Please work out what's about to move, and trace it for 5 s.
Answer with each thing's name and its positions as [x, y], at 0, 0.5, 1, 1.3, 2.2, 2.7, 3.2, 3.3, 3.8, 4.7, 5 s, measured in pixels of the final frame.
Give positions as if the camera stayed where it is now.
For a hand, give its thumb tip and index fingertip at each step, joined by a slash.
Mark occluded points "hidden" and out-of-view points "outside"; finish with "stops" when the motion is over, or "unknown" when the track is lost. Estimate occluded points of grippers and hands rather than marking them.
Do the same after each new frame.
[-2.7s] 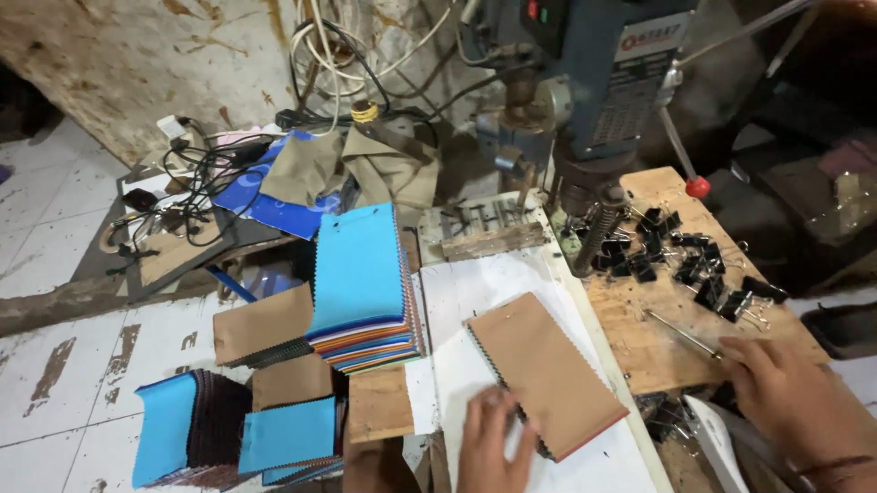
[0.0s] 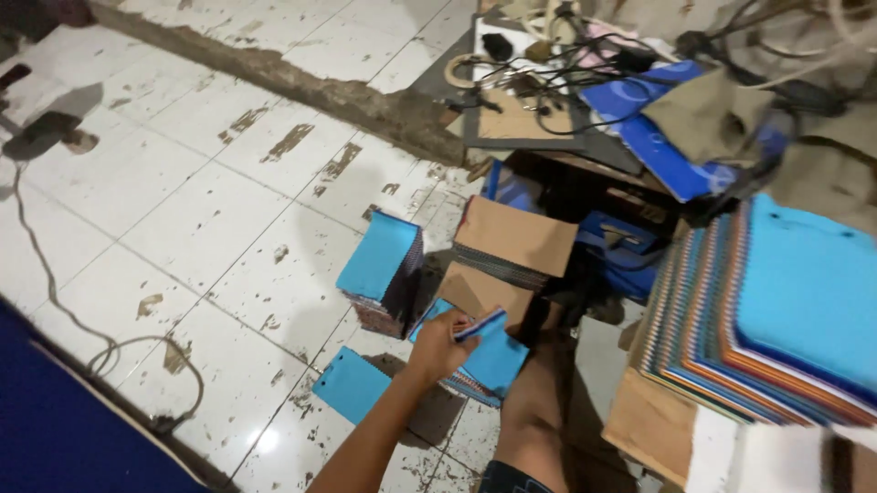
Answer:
blue-topped fabric swatch stack: [478, 326] outside outside outside outside outside outside outside outside outside outside
left hand: [480, 340]/[469, 325] outside outside outside outside outside outside outside outside outside outside

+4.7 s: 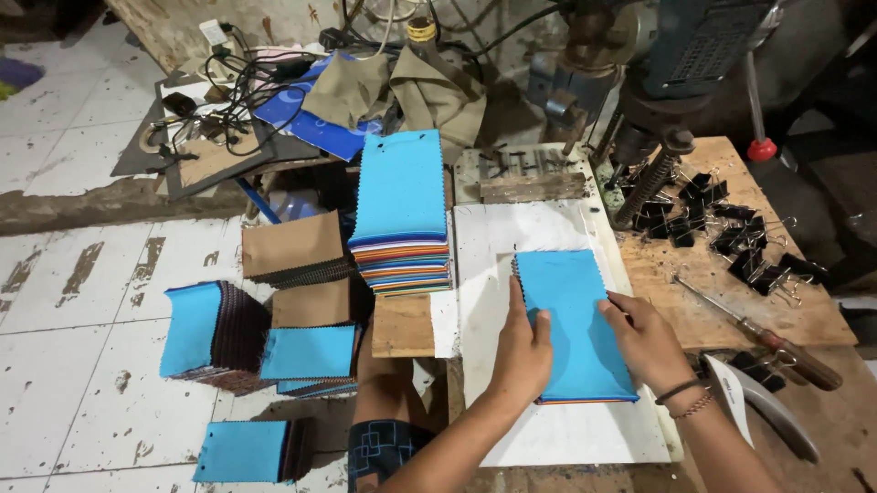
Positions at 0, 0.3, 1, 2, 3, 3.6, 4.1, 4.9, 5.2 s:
left hand: [537, 313]/[509, 281] [549, 318]/[514, 284] [552, 411]/[555, 384] [540, 293]/[513, 265] [538, 397]/[545, 385] [539, 409]/[538, 391] [540, 418]/[535, 403] [548, 425]/[551, 398] [549, 421]/[555, 396]
right hand: [603, 300]/[608, 295] [605, 303]/[612, 295] [628, 411]/[621, 385] [599, 279]/[596, 274] [607, 403]/[595, 381] [601, 407]/[593, 384] [604, 392]/[599, 376] [606, 390]/[598, 375] [602, 397]/[595, 376]

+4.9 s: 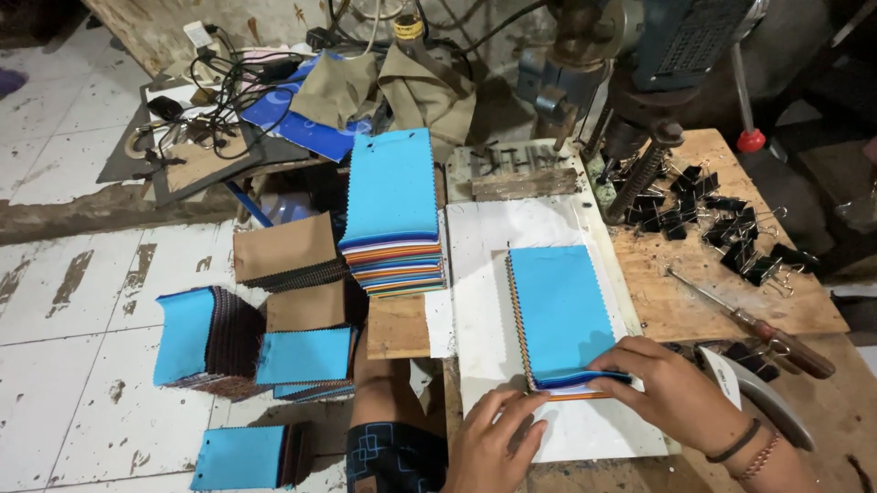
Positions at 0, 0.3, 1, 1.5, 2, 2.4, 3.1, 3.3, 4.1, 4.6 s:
left hand: [541, 422]/[544, 394] [542, 418]/[548, 393] [541, 422]/[550, 404] [551, 430]/[554, 391] [549, 429]/[550, 393] [526, 411]/[514, 365] [530, 408]/[528, 397] [525, 403]/[531, 399] [535, 388]/[543, 395] [551, 383]/[543, 411]
right hand: [599, 385]/[591, 370] [595, 392]/[588, 372] [593, 396]/[587, 374] [594, 378]/[587, 357] [568, 287]/[563, 260] [569, 409]/[567, 371] [576, 385]/[571, 363] [577, 383]/[573, 362] [578, 375]/[575, 351] [616, 386]/[612, 354]

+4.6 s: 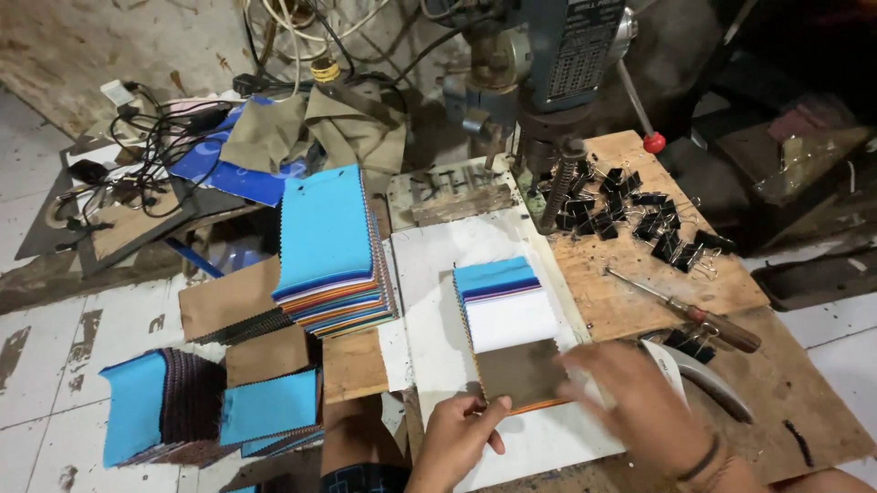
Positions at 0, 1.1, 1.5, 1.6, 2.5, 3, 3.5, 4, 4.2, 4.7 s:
black binder clip: hidden [608, 400] [596, 398] [590, 413] [523, 431] [521, 430] [539, 408] [540, 398] [540, 398] [551, 416]
left hand: [507, 397]/[504, 426] [506, 397]/[503, 427] [506, 397]/[505, 424] [506, 397]/[503, 428] [509, 394]/[503, 426] [511, 398]/[502, 431] [510, 397]/[507, 428] [515, 399]/[512, 430] [515, 399]/[510, 430] [508, 347]/[462, 302]
right hand: [567, 391]/[559, 360] [643, 359]/[637, 429] [621, 405]/[623, 433] [618, 428]/[609, 434] [535, 447]/[538, 465] [536, 444]/[538, 461] [560, 425]/[546, 444] [558, 411]/[544, 431] [558, 411]/[540, 436] [572, 337]/[573, 317]

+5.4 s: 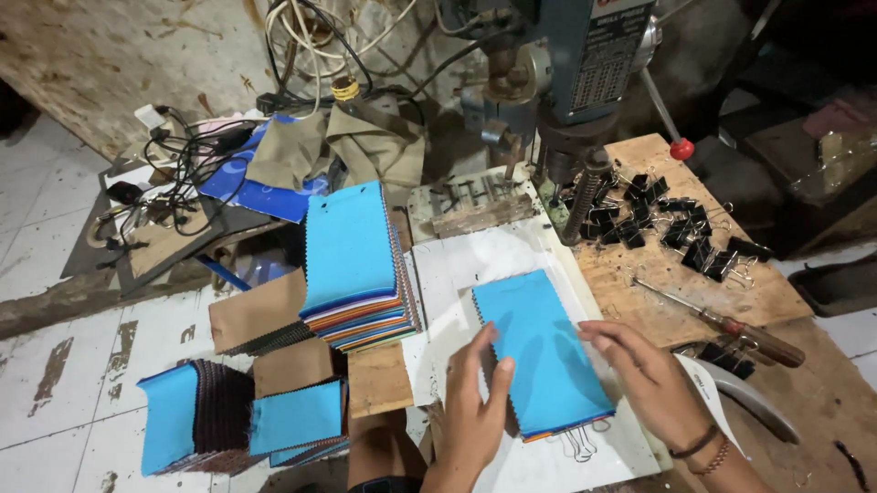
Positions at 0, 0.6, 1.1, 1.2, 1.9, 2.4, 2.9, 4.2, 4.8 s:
blue-topped fabric swatch stack: [540, 353] [535, 356] [546, 368] [550, 368] [555, 398] [550, 400] [548, 396] [536, 394] [527, 387]
white and grey stapler: [732, 400] [732, 400] [711, 402] [713, 400] [586, 344] [509, 348] [500, 345] [510, 343] [508, 337]
left hand: [507, 362]/[495, 328] [549, 413]/[493, 376] [498, 350]/[476, 317] [490, 322]/[480, 294] [483, 341]/[487, 327] [484, 347]/[487, 337] stops
right hand: [603, 342]/[580, 332] [585, 383]/[585, 343] [729, 386]/[693, 355] [738, 396]/[712, 357] [595, 341]/[574, 310] [509, 342]/[505, 332] [501, 341]/[503, 337] [520, 348]/[510, 333] [515, 349]/[509, 331]

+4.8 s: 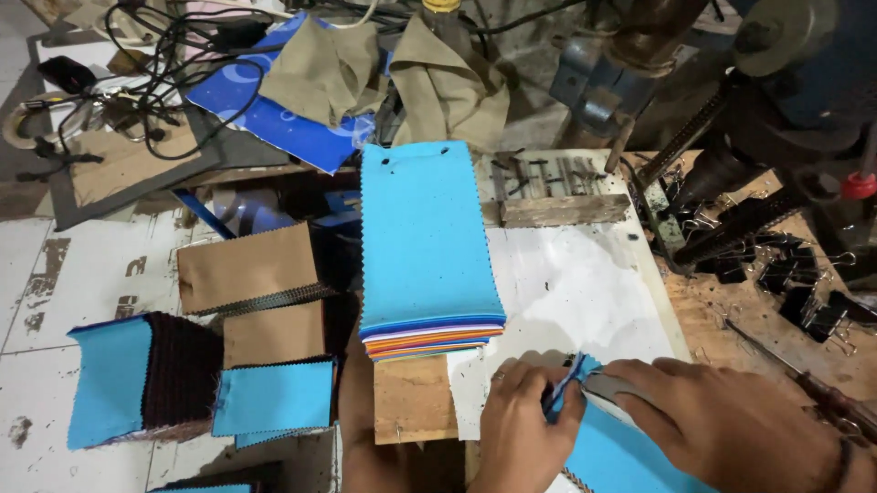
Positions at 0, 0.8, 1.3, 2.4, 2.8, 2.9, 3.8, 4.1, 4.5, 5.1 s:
blue-topped fabric swatch stack: [623, 455] [612, 453] [612, 450] [623, 459] [669, 467] [683, 478] [682, 418] [675, 416] [661, 413] [656, 409]
white and grey stapler: [630, 400] [620, 401] [625, 417] [619, 418] [693, 410] [748, 409] [843, 475] stops
left hand: [571, 388]/[566, 378] [571, 386]/[570, 372] [570, 379]/[569, 387] [569, 384]/[568, 392] [577, 388]/[572, 360] [587, 413]/[581, 376] outside/[607, 429] [649, 460]/[576, 398] [635, 367]/[575, 322] outside
right hand: [620, 406]/[598, 373] [610, 401]/[597, 373] [635, 436]/[613, 377] [617, 426]/[604, 370] [732, 385]/[694, 347] [795, 376]/[749, 345] outside/[712, 442] [746, 451]/[721, 400] [693, 365]/[684, 325] [719, 473]/[709, 456]

